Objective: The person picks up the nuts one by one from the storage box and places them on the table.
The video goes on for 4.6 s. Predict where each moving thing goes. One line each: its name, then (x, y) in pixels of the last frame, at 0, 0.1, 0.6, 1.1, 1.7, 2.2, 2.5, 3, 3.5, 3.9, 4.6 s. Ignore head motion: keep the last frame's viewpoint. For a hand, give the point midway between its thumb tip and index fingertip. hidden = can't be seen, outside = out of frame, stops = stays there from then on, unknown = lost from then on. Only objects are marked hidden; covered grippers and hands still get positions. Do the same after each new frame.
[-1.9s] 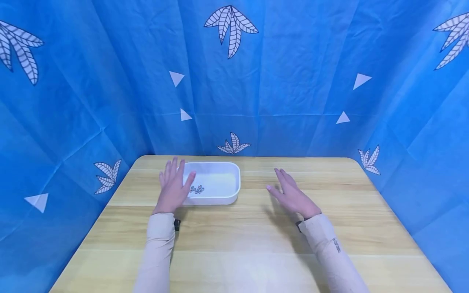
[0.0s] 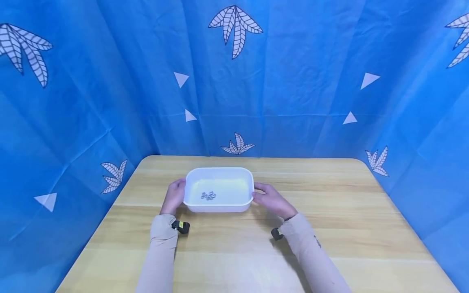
right hand: (247, 189) (247, 190) (247, 190) (248, 190) (249, 190) (250, 190) (251, 189) (257, 180) (245, 176) (232, 166) (212, 169)

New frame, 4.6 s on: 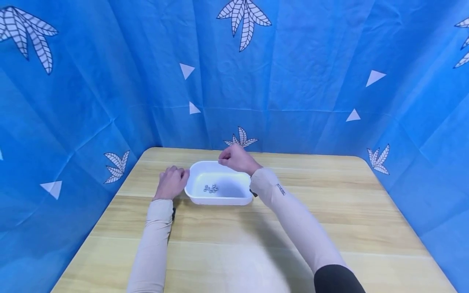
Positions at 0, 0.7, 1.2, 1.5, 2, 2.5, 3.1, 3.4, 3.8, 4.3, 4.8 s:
right hand: (216, 162) (214, 175) (210, 184) (213, 187) (211, 188) (211, 187) (211, 188) (212, 187) (212, 186) (210, 180) (207, 176)

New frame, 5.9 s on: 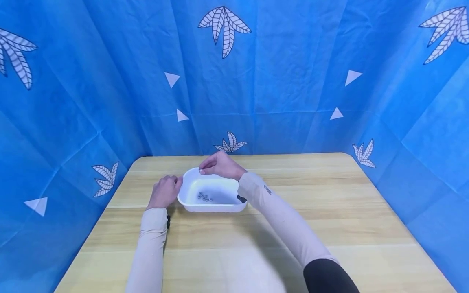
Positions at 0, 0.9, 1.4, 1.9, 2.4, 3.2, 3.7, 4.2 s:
small metal nut: (202, 171) (217, 165) (235, 164) (250, 167) (260, 175) (262, 185) stops
right hand: (196, 172) (213, 165) (230, 164) (247, 166) (256, 174) (258, 186) stops

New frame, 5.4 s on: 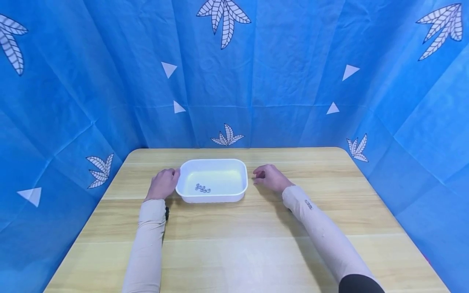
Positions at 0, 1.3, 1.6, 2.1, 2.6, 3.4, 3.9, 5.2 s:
right hand: (251, 178) (216, 172) (209, 178) (206, 186) (206, 187) (204, 188) stops

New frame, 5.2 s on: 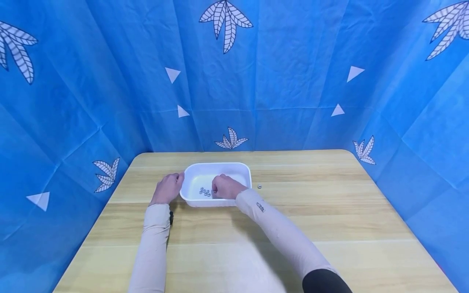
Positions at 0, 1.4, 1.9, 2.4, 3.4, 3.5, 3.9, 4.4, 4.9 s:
small metal nut: hidden hidden hidden (213, 191) (210, 188) (210, 187) (208, 185) (208, 183) (211, 181)
right hand: (210, 194) (208, 191) (207, 192) (207, 192) (205, 188) (205, 188) (203, 187) (203, 184) (206, 181)

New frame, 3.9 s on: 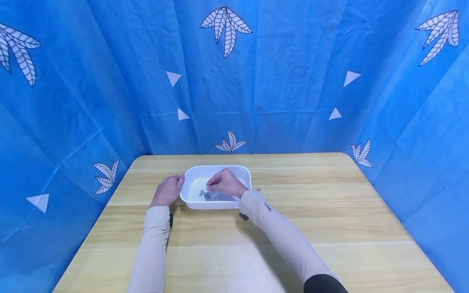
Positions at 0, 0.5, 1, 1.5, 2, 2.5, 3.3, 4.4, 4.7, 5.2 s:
small metal nut: (208, 187) (208, 185) (211, 183) (216, 179) (226, 176) (237, 174) (257, 175) (263, 189) stops
right hand: (203, 189) (203, 186) (206, 183) (211, 180) (222, 177) (233, 174) (253, 175) (259, 190) stops

